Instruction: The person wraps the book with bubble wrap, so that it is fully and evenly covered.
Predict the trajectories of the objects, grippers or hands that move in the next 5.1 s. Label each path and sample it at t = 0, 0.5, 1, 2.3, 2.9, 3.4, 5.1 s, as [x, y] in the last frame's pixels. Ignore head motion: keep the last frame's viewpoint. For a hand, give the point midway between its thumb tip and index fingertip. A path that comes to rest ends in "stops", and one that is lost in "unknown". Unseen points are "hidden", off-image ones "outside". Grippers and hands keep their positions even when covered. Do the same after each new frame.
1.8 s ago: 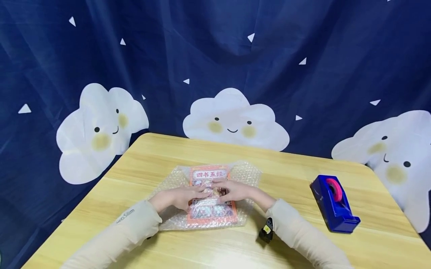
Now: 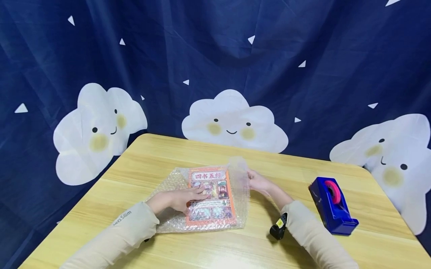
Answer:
bubble wrap sheet: [205, 198] [202, 199] [201, 198] [200, 199] [200, 199] [195, 200] [200, 198]
right hand: [241, 175] [228, 173] [219, 178] [208, 184] [205, 186] unknown

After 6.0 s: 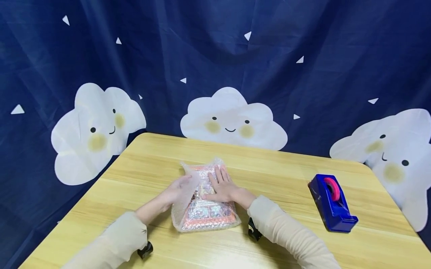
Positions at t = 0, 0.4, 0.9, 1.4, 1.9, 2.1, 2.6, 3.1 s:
left hand: [190, 184] [196, 194] [201, 194] [203, 193] [211, 193] [211, 193] [214, 195] [215, 195]
right hand: [204, 184] [208, 183] [209, 179] [207, 180] [209, 182] [212, 187] [220, 197] [226, 206]

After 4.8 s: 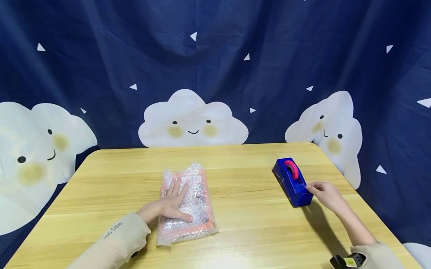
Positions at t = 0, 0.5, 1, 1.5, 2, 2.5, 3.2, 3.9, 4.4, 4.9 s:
strip of clear tape: [304, 185] [304, 184] [305, 183] [306, 182] [306, 181] [309, 182] [315, 188] [319, 198] [316, 196] [314, 195]
right hand: [307, 189] [307, 189] [308, 188] [308, 185] [307, 184] [311, 185] [320, 190] [323, 204] [317, 198] [312, 195]

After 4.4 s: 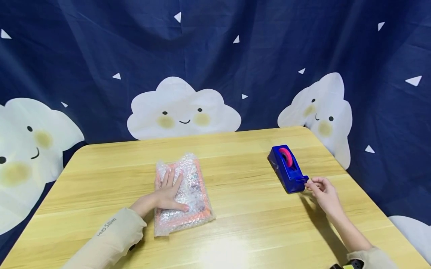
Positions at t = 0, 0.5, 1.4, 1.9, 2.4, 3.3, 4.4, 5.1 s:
strip of clear tape: [309, 180] [307, 179] [308, 179] [307, 179] [281, 177] [222, 170] [206, 173] [197, 187]
right hand: [310, 182] [305, 179] [304, 180] [304, 181] [280, 180] [222, 173] [207, 175] [198, 192]

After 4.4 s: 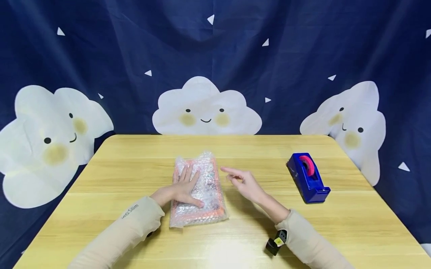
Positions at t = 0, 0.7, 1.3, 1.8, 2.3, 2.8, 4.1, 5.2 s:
strip of clear tape: [224, 173] [213, 185] [212, 187] [212, 187] [211, 188] [211, 189] hidden hidden
right hand: [224, 174] [214, 190] [208, 196] [208, 197] [205, 203] [205, 203] [207, 208] [207, 207]

